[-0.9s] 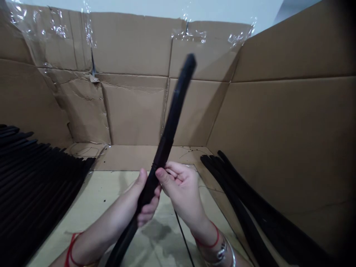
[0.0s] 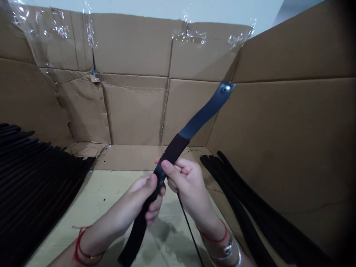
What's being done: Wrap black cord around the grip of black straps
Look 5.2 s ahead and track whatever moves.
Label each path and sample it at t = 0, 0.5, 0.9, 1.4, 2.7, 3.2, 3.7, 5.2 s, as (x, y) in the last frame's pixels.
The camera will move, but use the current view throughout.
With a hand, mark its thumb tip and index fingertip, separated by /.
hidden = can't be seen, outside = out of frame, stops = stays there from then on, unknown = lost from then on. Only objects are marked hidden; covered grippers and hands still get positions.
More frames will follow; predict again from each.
curved black strap with wrapped grip: (167, 158) (167, 153) (163, 157) (160, 156) (162, 156) (167, 153) (166, 161) (170, 153)
black cord: (187, 221) (182, 219) (182, 221) (179, 221) (182, 222) (184, 228) (181, 220) (181, 227)
left hand: (161, 173)/(161, 190) (152, 170)/(153, 189) (148, 168)/(153, 194) (155, 169)/(152, 192) (155, 173)/(158, 198) (151, 167)/(153, 188) (146, 168)/(155, 201) (152, 171)/(151, 188)
right hand: (159, 161)/(152, 164) (158, 165)/(152, 167) (154, 168)/(145, 166) (158, 164)/(150, 171) (157, 164)/(158, 177) (159, 164)/(159, 162) (149, 177)/(145, 178) (158, 164)/(156, 167)

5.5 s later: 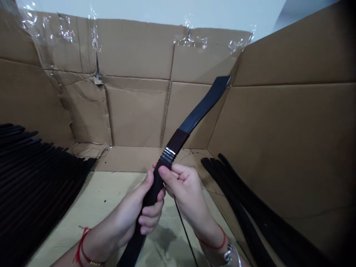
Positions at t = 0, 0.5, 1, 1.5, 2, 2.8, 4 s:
curved black strap with wrapped grip: (167, 156) (176, 162) (177, 156) (167, 165) (175, 156) (171, 164) (172, 167)
black cord: (184, 226) (190, 223) (188, 221) (181, 222) (186, 222) (186, 226) (191, 225)
left hand: (156, 168)/(161, 197) (164, 175)/(165, 198) (161, 175)/(157, 185) (157, 172)/(160, 202) (150, 164)/(147, 183) (160, 180)/(159, 202) (161, 180)/(164, 207)
right hand: (160, 165)/(155, 172) (177, 154)/(168, 158) (169, 161)/(163, 160) (166, 166)/(152, 166) (170, 158)/(166, 164) (166, 168)/(153, 170) (164, 172)/(155, 168)

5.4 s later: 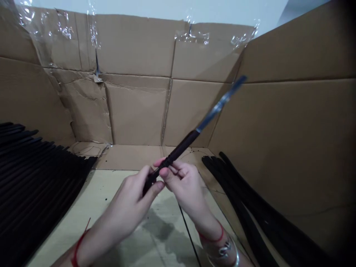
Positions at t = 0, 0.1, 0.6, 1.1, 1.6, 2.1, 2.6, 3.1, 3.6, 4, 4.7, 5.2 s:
curved black strap with wrapped grip: (171, 158) (172, 160) (172, 159) (175, 158) (169, 161) (172, 167) (175, 161) (174, 158) (176, 163) (174, 158) stops
black cord: (186, 226) (185, 225) (191, 224) (191, 225) (188, 222) (189, 224) (191, 233) (191, 235) (193, 234) (193, 232) (186, 228) (190, 227)
left hand: (162, 177)/(155, 181) (165, 179)/(158, 191) (156, 171)/(161, 198) (171, 179)/(164, 191) (155, 175)/(151, 204) (157, 175)/(160, 208) (155, 170)/(149, 192) (154, 175)/(141, 190) (153, 171)/(150, 200) (161, 176)/(161, 186) (158, 173)/(154, 188) (161, 179)/(156, 192)
right hand: (162, 169)/(158, 167) (162, 175)/(154, 176) (161, 178)/(155, 178) (180, 158)/(168, 158) (174, 166)/(158, 166) (171, 170)/(162, 169) (166, 173)/(154, 165) (167, 160)/(164, 169) (160, 168)/(162, 179) (164, 169)/(160, 167) (164, 166)/(157, 167) (162, 162)/(160, 159)

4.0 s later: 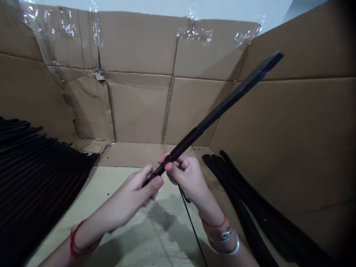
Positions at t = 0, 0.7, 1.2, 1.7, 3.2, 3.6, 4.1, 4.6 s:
curved black strap with wrapped grip: (174, 154) (171, 152) (172, 152) (169, 159) (173, 152) (173, 150) (171, 151) (166, 152)
black cord: (191, 222) (185, 220) (188, 218) (188, 223) (188, 223) (184, 224) (185, 221) (182, 221)
left hand: (161, 172)/(161, 182) (159, 168)/(155, 183) (162, 174)/(157, 187) (156, 169)/(156, 191) (161, 174)/(152, 183) (157, 166)/(153, 177) (156, 167)/(160, 187) (154, 162)/(154, 190)
right hand: (164, 165)/(161, 163) (164, 162)/(157, 163) (163, 158)/(161, 155) (163, 172)/(151, 172) (162, 161)/(159, 164) (159, 160)/(155, 159) (157, 161)/(160, 172) (152, 172)/(151, 177)

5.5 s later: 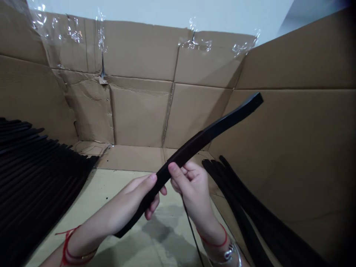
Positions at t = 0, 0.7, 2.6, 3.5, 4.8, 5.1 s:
curved black strap with wrapped grip: (177, 159) (159, 159) (39, 115) (148, 148) (168, 154) (156, 149)
black cord: (190, 225) (185, 235) (100, 214) (142, 214) (166, 230) (165, 230)
left hand: (160, 172)/(165, 193) (150, 163)/(147, 191) (34, 128)/(45, 148) (139, 153)/(138, 173) (153, 170)/(149, 185) (148, 160)/(150, 184)
right hand: (166, 162)/(168, 171) (147, 178)/(150, 174) (203, 214)/(199, 190) (150, 159)/(149, 167) (151, 171)/(152, 165) (153, 158)/(155, 178)

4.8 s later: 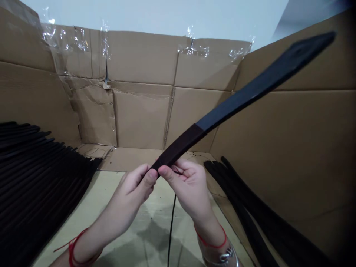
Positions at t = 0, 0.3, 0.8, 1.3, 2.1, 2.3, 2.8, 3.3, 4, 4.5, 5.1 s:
curved black strap with wrapped grip: (172, 153) (160, 149) (165, 152) (167, 149) (170, 149) (167, 151) (168, 150) (165, 151) (176, 147) (167, 149) (162, 149)
black cord: (172, 220) (170, 223) (171, 219) (170, 216) (174, 230) (175, 223) (178, 221) (176, 222) (185, 220) (176, 221) (173, 221)
left hand: (158, 167)/(154, 183) (152, 159)/(154, 182) (154, 160)/(158, 189) (162, 168)/(156, 176) (160, 169)/(164, 178) (153, 162)/(155, 190) (156, 164)/(163, 193) (162, 170)/(161, 186) (159, 169)/(162, 193) (158, 165)/(158, 181) (153, 160)/(151, 178)
right hand: (157, 167)/(156, 163) (158, 156)/(159, 176) (158, 160)/(158, 170) (160, 157)/(156, 157) (161, 157)/(157, 167) (160, 164)/(149, 161) (156, 159)/(157, 169) (160, 158)/(157, 164) (158, 163)/(158, 168) (155, 161)/(151, 166) (151, 166)/(149, 177)

